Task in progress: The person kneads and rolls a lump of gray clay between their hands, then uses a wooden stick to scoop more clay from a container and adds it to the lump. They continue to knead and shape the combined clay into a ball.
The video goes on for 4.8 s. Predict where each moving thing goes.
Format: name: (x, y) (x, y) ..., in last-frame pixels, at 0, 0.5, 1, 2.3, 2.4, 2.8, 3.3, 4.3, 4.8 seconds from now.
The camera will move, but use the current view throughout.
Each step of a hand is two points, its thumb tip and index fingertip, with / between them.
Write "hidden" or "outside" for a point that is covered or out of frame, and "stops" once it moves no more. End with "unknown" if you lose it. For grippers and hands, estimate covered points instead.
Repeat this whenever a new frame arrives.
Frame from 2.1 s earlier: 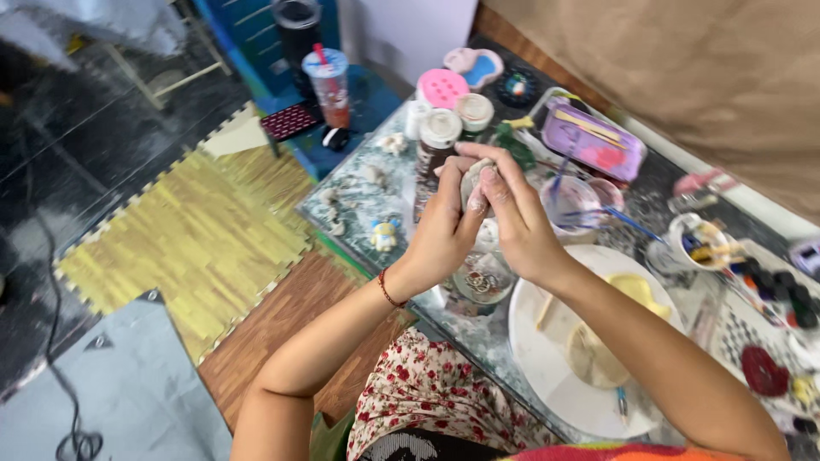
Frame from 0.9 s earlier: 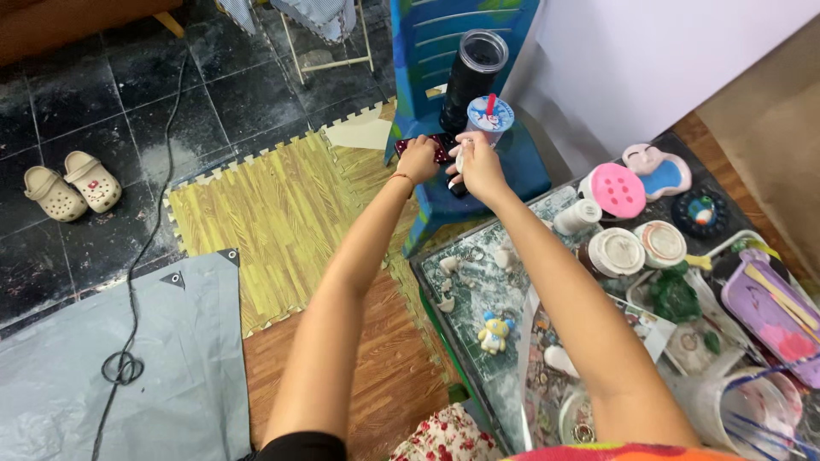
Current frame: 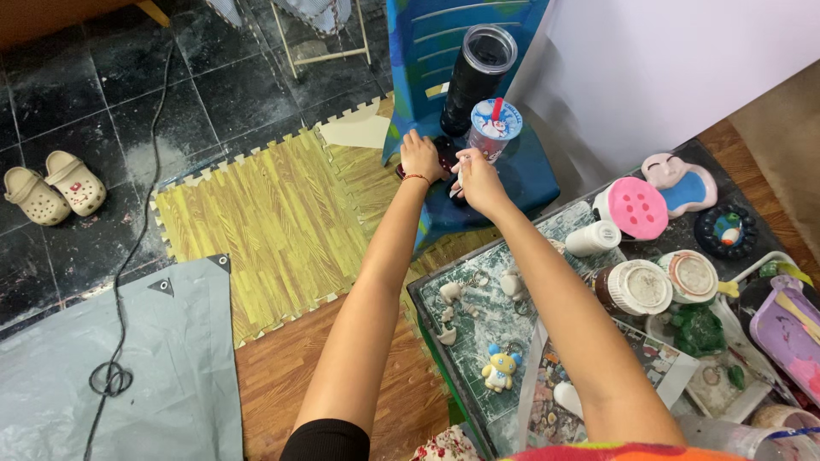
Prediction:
gray clay lump: (461, 177) (461, 174) (458, 173) (556, 158) (604, 183) outside outside outside outside
phone in dark red polka-dot case: (427, 160) (430, 161) (425, 164) (465, 208) stops
left hand: (447, 176)/(424, 142) (456, 169)/(426, 141) (456, 163)/(427, 142) (556, 170)/(563, 150) (608, 173)/(615, 173) outside outside outside outside
right hand: (458, 151)/(452, 150) (458, 150)/(452, 149) (455, 153)/(451, 151) (577, 147)/(559, 144) (639, 168)/(614, 160) outside outside outside outside

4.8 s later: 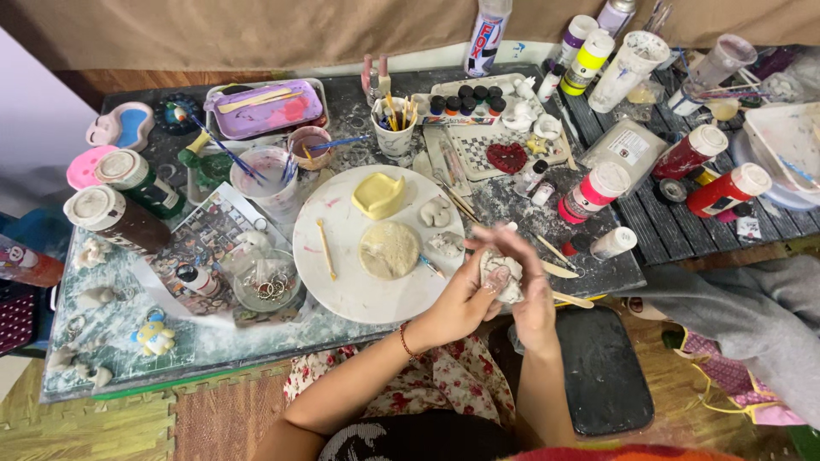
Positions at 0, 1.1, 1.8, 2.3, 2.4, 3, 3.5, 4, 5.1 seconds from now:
gray clay lump: (501, 274) (490, 273) (477, 279) (465, 280) (459, 274) (383, 227) (372, 221) (371, 224) (380, 226)
left hand: (503, 276)/(512, 252) (500, 286)/(489, 264) (456, 265)/(472, 296) (456, 282)/(465, 257) (449, 277)/(459, 254) (395, 238)/(382, 201) (379, 231)/(378, 204) (378, 233)/(367, 195) (382, 236)/(368, 194)
right hand: (544, 278)/(501, 224) (521, 263)/(469, 220) (457, 308)/(466, 247) (448, 282)/(452, 259) (442, 277)/(444, 255) (406, 218)/(358, 199) (402, 210)/(344, 198) (397, 212)/(348, 200) (396, 216)/(361, 198)

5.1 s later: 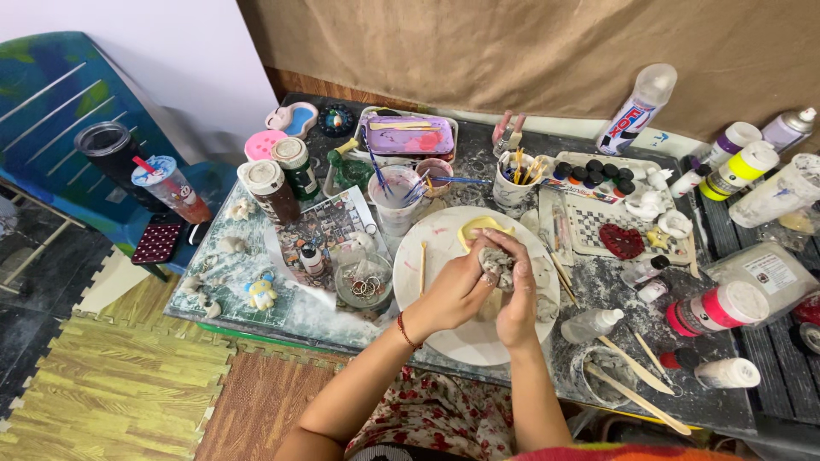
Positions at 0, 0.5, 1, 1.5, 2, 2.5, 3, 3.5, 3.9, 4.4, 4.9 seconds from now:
gray clay lump: (497, 265) (504, 269) (545, 271) (540, 270) (517, 260) (517, 269) (521, 280) (560, 258) (550, 255) (531, 257) (532, 276)
left hand: (493, 275)/(491, 233) (507, 278)/(487, 253) (498, 256)/(504, 255) (481, 244)/(492, 240) (489, 251)/(503, 264) (513, 274)/(512, 249) (513, 276)/(526, 278) (515, 266)/(517, 277) (548, 272)/(529, 258) (530, 263)/(523, 253) (528, 273)/(525, 277)
right hand: (520, 261)/(489, 235) (531, 260)/(504, 261) (587, 246)/(544, 263) (572, 246)/(542, 264) (535, 259)/(513, 252) (529, 268)/(512, 250) (521, 274)/(511, 268) (591, 242)/(557, 246) (589, 238)/(550, 249) (544, 258)/(531, 251) (552, 274)/(530, 271)

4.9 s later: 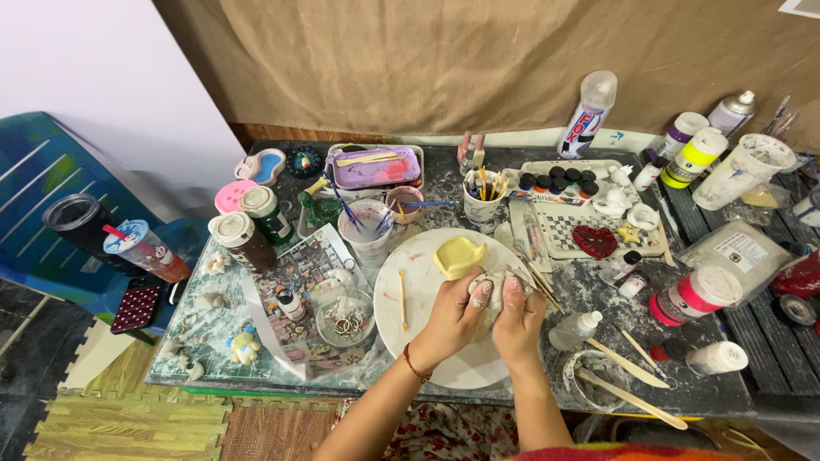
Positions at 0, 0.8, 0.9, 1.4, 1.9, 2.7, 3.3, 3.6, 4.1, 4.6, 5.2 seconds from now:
gray clay lump: (495, 288) (496, 292) (499, 286) (477, 274) (483, 284) (503, 285) (500, 284) (508, 289) (496, 302) (484, 299) (499, 300)
left hand: (489, 286)/(488, 291) (482, 282)/(481, 287) (479, 279)/(483, 274) (482, 282)/(496, 276) (493, 302)/(496, 311) (493, 297)/(492, 286) (488, 289)/(495, 283) (491, 292)/(496, 277) (484, 292)/(493, 292) (486, 300)/(493, 292) (492, 310)/(489, 301)
right hand: (513, 284)/(494, 283) (510, 293)/(491, 290) (518, 286)/(499, 285) (481, 309)/(504, 250) (495, 282)/(473, 276) (517, 294)/(502, 273) (522, 285)/(502, 265) (507, 288)/(504, 275) (520, 308)/(498, 290) (507, 326)/(502, 281) (500, 310)/(488, 307)

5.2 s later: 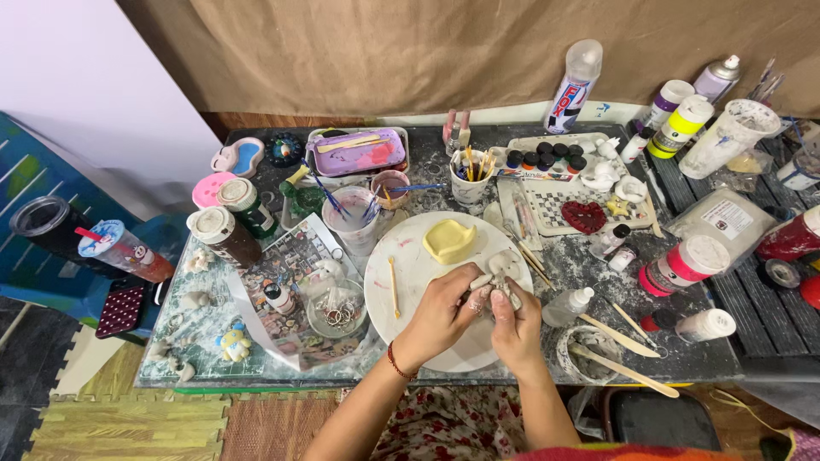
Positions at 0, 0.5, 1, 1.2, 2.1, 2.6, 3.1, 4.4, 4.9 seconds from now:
gray clay lump: (496, 283) (483, 277) (473, 277) (467, 274) (453, 277) (471, 294) (472, 290) (482, 298) (467, 289)
small clear spray bottle: (566, 306) (566, 306) (566, 306) (566, 306) (566, 306) (566, 306) (566, 306) (566, 306) (581, 323)
left hand: (489, 294)/(485, 285) (477, 275)/(479, 283) (468, 276)/(466, 276) (454, 274)/(458, 274) (445, 285)/(453, 291) (471, 307)/(476, 290) (448, 296)/(473, 272) (487, 301)/(486, 305) (470, 298)/(471, 274)
right hand: (497, 292)/(485, 290) (499, 271)/(483, 279) (463, 289)/(474, 268) (463, 289)/(478, 264) (469, 313)/(466, 238) (476, 305)/(473, 275) (476, 289)/(461, 273) (553, 293)/(599, 290) (595, 309)/(594, 276)

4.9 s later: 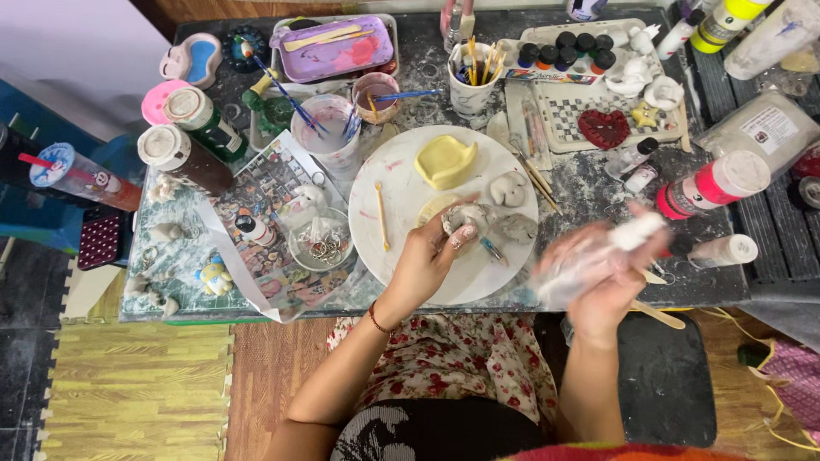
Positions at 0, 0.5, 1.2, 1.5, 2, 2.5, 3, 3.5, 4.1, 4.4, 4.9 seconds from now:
gray clay lump: (465, 222) (439, 208) (431, 201) (435, 202) (442, 201) (465, 208) (453, 215) (466, 233) (493, 255) (491, 248) (498, 236)
small clear spray bottle: (593, 261) (498, 286) (470, 283) (481, 277) (490, 282) (590, 216) (566, 223) stops
left hand: (468, 232)/(470, 204) (437, 209)/(449, 189) (395, 197)/(438, 174) (402, 199)/(440, 173) (410, 199)/(443, 176) (449, 207)/(476, 194) (450, 206)/(466, 203) (461, 231)/(473, 206) (493, 281)/(495, 225) (486, 261)/(494, 237) (458, 223)/(485, 195)
right hand: (613, 247)/(615, 208) (480, 284)/(507, 234) (450, 280)/(470, 254) (461, 273)/(485, 250) (470, 278)/(492, 255) (582, 220)/(640, 182) (561, 222)/(627, 175) (478, 257)/(473, 197) (489, 254)/(487, 231) (490, 244)/(488, 228) (490, 227)/(489, 213)

